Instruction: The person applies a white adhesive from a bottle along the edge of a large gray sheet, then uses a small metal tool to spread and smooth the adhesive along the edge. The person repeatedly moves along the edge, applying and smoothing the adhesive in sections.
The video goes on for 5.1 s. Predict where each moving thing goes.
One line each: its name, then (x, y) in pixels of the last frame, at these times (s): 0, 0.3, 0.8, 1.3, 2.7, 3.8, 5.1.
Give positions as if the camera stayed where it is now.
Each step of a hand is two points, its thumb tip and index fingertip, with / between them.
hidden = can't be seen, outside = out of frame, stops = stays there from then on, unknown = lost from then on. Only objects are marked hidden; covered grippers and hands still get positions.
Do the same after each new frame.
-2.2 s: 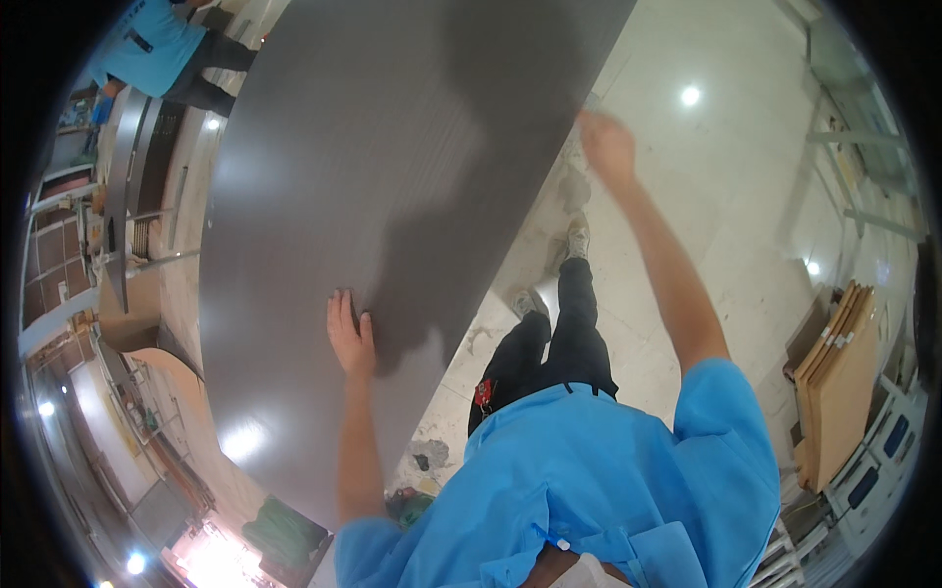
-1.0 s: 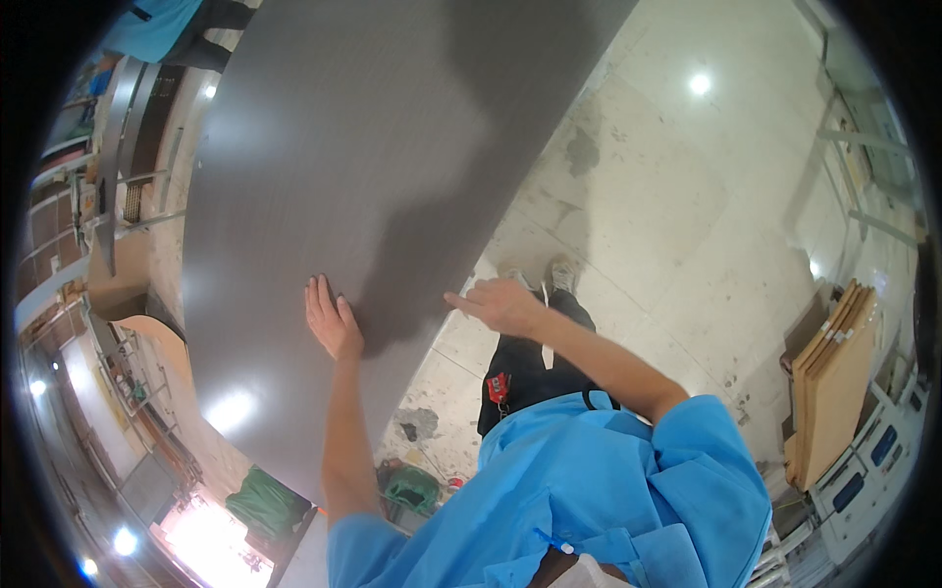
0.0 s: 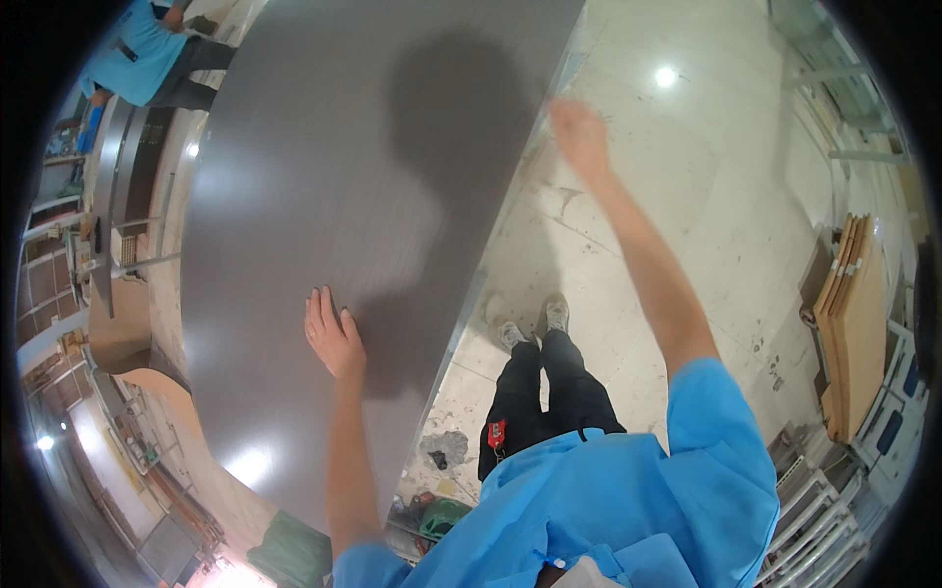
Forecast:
small flat metal scraper blade: (548, 100) (561, 59) (447, 330) (500, 177) (483, 227) (425, 396) (421, 406)
left hand: (345, 311)/(324, 290) (345, 315)/(325, 293) (349, 301)/(327, 280) (336, 430)/(318, 413) (335, 439)/(316, 424) (311, 467)/(294, 456) (311, 466)/(293, 456)
right hand: (552, 106)/(550, 97) (559, 75)/(558, 64) (462, 346)/(449, 331) (509, 196)/(503, 180) (487, 246)/(491, 230) (434, 409)/(427, 395) (434, 418)/(423, 408)

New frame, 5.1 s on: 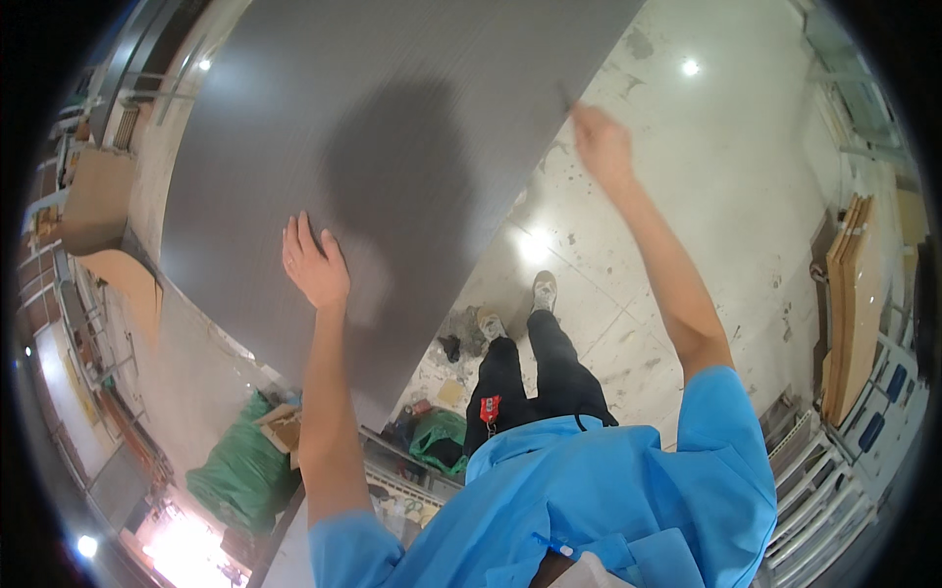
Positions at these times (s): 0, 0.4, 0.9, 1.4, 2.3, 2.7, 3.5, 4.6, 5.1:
small flat metal scraper blade: (567, 98) (443, 290) (621, 27) (494, 214) (486, 213) (497, 202) (384, 412) (426, 333) (487, 252)
left hand: (324, 232)/(302, 212) (323, 232)/(300, 213) (323, 233)/(299, 214) (332, 217)/(306, 200) (304, 313)/(283, 294) stops
right hand: (576, 122)/(568, 102) (476, 296)/(454, 274) (618, 42)/(618, 35) (500, 235)/(497, 214) (500, 230)/(492, 211) (506, 217)/(497, 200) (400, 427)/(385, 411) (439, 352)/(430, 332) (487, 272)/(488, 262)

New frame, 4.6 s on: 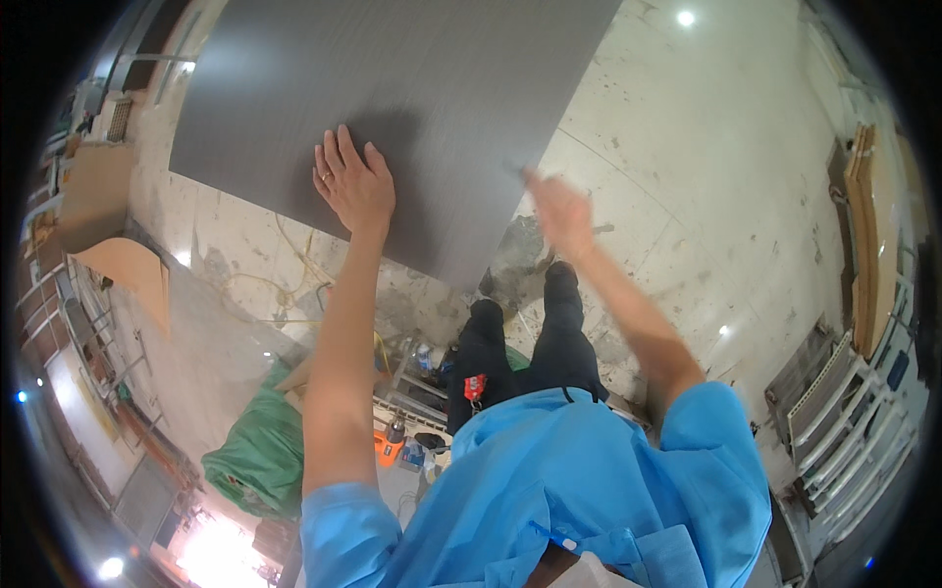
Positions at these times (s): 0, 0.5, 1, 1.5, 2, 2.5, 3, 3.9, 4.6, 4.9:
small flat metal scraper blade: (518, 172) (586, 71) outside (576, 37) (458, 296) (596, 269) (589, 197) (722, 22) hidden hidden
left hand: (370, 145)/(341, 127) (365, 156)/(337, 136) (356, 175)/(329, 155) (364, 161)/(338, 139) (442, 190)/(436, 153) (530, 160)/(549, 131) (505, 209)/(519, 175) outside unknown
right hand: (535, 196)/(524, 169) (590, 88)/(586, 84) outside (590, 53)/(586, 39) (478, 311)/(464, 299) (582, 283)/(579, 277) (576, 217)/(580, 205) (717, 25)/(715, 23) unknown

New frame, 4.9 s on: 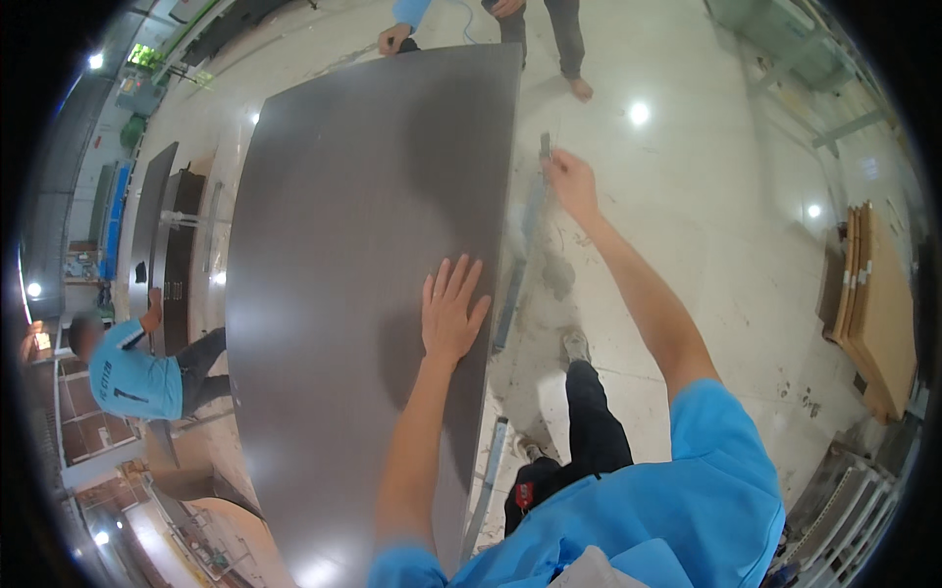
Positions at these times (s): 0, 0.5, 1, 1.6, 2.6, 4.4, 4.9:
small flat metal scraper blade: (545, 147) (524, 48) (521, 184) (508, 199) (470, 451) (468, 546) outside
left hand: (484, 294)/(476, 260) (482, 306)/(471, 271) (482, 300)/(470, 266) (459, 297)/(445, 270) (396, 510)/(376, 499) (394, 545)/(375, 538) outside
right hand: (545, 159)/(552, 167) (524, 59)/(526, 52) (524, 190)/(512, 182) (519, 209)/(506, 194) (488, 455)/(473, 445) (471, 554)/(463, 549) outside

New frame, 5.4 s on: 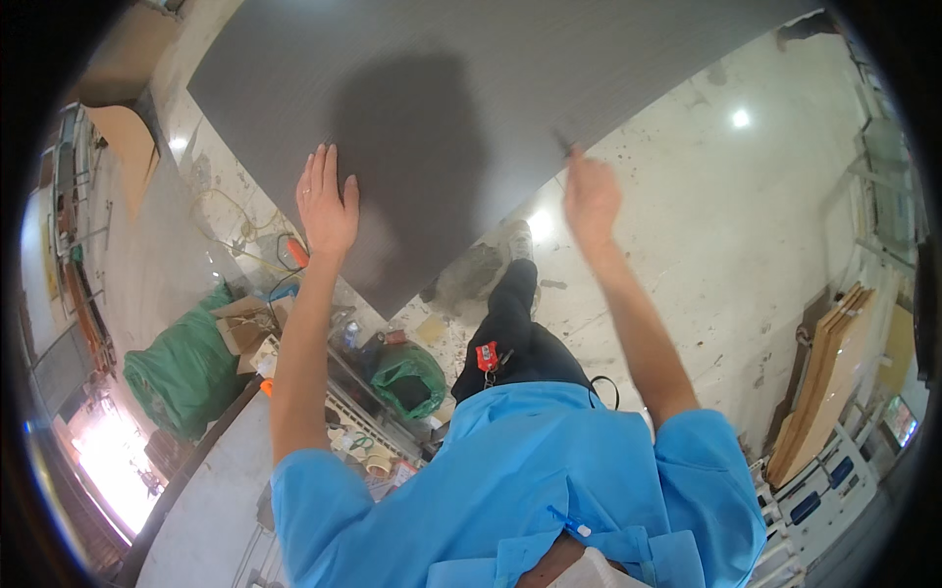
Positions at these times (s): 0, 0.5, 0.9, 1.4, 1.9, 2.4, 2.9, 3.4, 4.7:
small flat metal scraper blade: (564, 144) (528, 169) (406, 288) (587, 323) (673, 348) (761, 215) (831, 115) hidden hidden
left hand: (349, 178)/(330, 147) (356, 169)/(335, 139) (363, 163)/(340, 133) (465, 226)/(484, 193) (615, 94)/(628, 74) (703, 43)/(712, 31) (768, 15)/(772, 11) (786, 2)/outside unknown
right hand: (573, 170)/(572, 149) (535, 190)/(539, 173) (417, 310)/(408, 288) (578, 336)/(576, 334) (671, 346)/(662, 352) (760, 217)/(752, 220) (829, 114)/(825, 118) unknown

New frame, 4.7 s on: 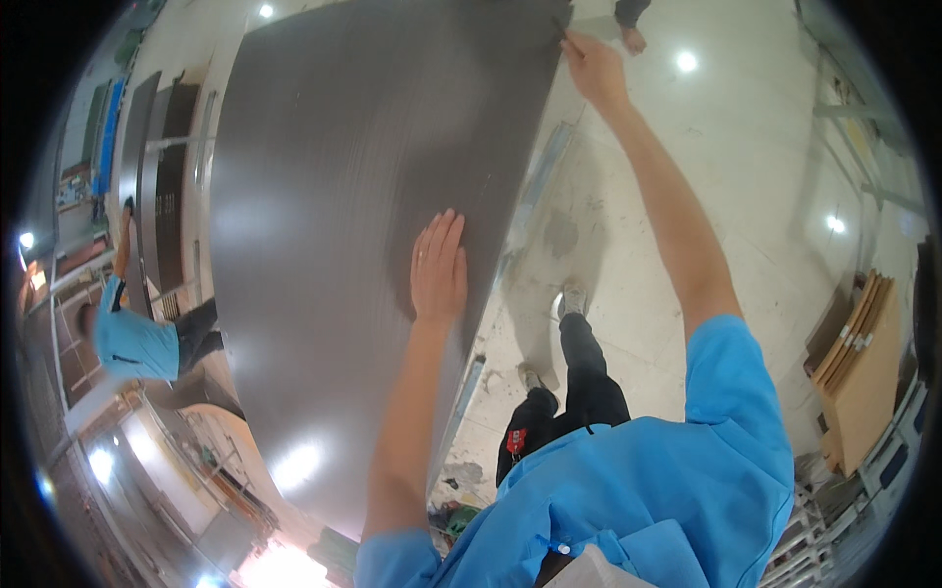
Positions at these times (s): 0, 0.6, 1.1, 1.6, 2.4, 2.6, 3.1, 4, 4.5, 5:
small flat metal scraper blade: (559, 29) (478, 306) (473, 330) (444, 421) (420, 489) (434, 455) (422, 499) (411, 521) (406, 544) (404, 541)
left hand: (459, 251)/(459, 219) (410, 288)/(395, 264) (370, 447)/(352, 435) (368, 494)/(354, 486) (371, 494)/(356, 488) (373, 493)/(356, 487) (377, 488)/(358, 484) (364, 525)/(352, 520) stops
right hand: (563, 50)/(561, 41) (498, 308)/(483, 291) (483, 342)/(471, 331) (456, 431)/(446, 420) (434, 486)/(422, 484) (439, 462)/(434, 455) (425, 503)/(421, 498) (418, 525)/(415, 521) (415, 548)/(406, 546) (413, 545)/(409, 543)

